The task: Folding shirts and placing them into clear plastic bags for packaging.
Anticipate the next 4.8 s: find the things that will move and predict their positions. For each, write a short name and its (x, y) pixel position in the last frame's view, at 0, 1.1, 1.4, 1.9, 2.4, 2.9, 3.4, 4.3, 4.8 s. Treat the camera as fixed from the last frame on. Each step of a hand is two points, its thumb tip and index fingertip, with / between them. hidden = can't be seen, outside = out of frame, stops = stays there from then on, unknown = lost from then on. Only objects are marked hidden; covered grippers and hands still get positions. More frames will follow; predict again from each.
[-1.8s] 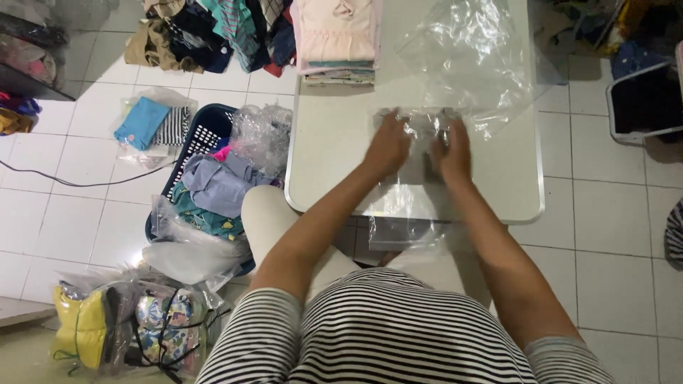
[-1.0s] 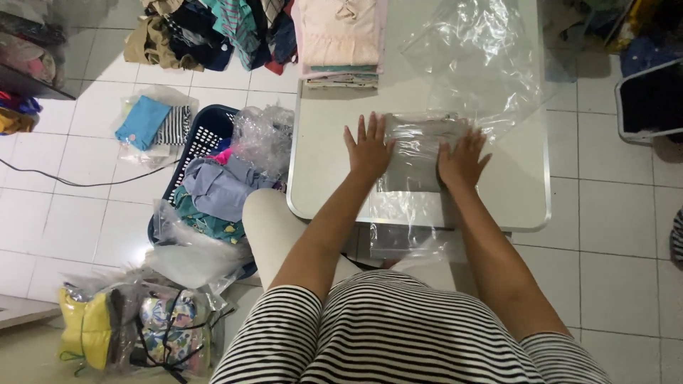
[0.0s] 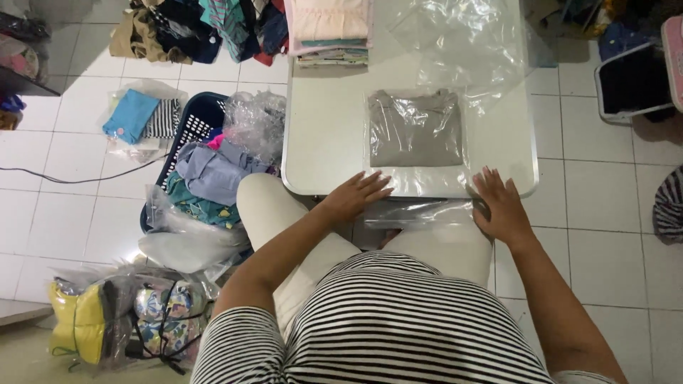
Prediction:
clear plastic bag with folded grey shirt: (416, 143) (410, 149) (413, 152) (410, 152) (410, 156) stops
left hand: (360, 207)/(390, 189) (373, 168)/(358, 164) (369, 174)/(360, 165) (369, 172)/(366, 163) (374, 188)/(376, 184) (376, 191)/(378, 189) (377, 192)/(377, 188) (372, 191)/(373, 190) (387, 194)/(385, 194)
right hand: (476, 208)/(473, 175) (406, 173)/(421, 149) (373, 189)/(379, 159) (444, 178)/(461, 156) (388, 184)/(389, 182) (387, 187)/(387, 188) (388, 190)/(386, 189) (395, 190)/(395, 189) (397, 194)/(393, 193)

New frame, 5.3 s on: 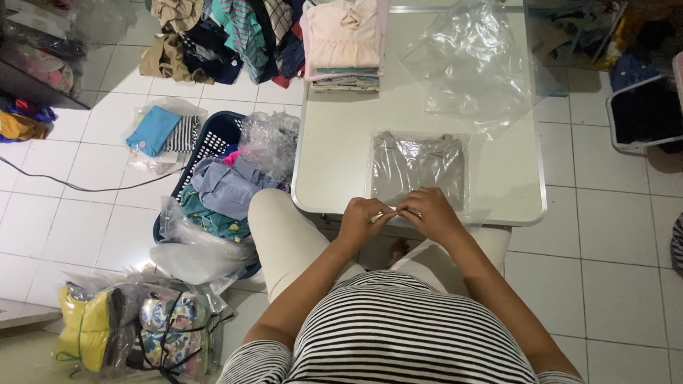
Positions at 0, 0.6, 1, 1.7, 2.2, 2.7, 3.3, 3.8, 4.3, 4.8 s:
left hand: (393, 214)/(391, 213) (391, 216)/(393, 214) (395, 217)/(396, 215) (391, 218)/(393, 216) (387, 216)/(389, 213) (388, 215)/(390, 213) (386, 215)/(387, 213) (386, 214)/(387, 212) (383, 214)/(383, 212) (379, 215)/(379, 213)
right hand: (400, 212)/(399, 212) (407, 212)/(404, 213) (406, 215)/(403, 212) (409, 217)/(410, 213) (421, 214)/(423, 213) (416, 212)/(417, 213) (431, 214)/(430, 213) (426, 214)/(426, 213) (434, 212)/(433, 210) (444, 215)/(444, 214)

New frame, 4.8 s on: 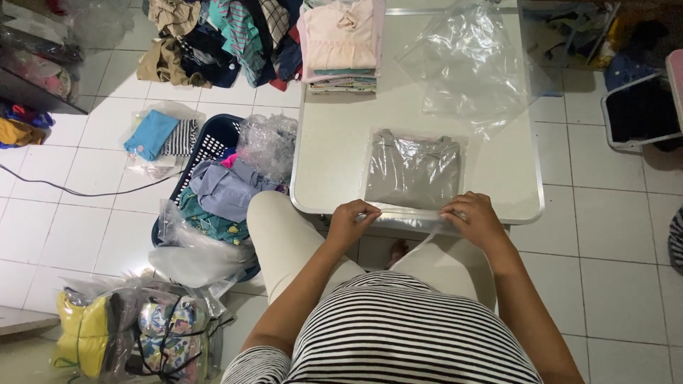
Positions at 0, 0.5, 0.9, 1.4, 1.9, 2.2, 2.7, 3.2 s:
left hand: (378, 215)/(378, 213) (376, 215)/(376, 212) (370, 215)/(371, 212) (368, 215)/(366, 213) (390, 223)/(391, 219) (383, 221)/(383, 219) (377, 231)/(373, 230) (366, 187)/(346, 175)
right hand: (442, 215)/(443, 213) (443, 218)/(443, 216) (458, 221)/(457, 219) (467, 221)/(462, 218) (412, 231)/(410, 219) (401, 225)/(406, 226) (468, 228)/(481, 241) (464, 191)/(476, 185)

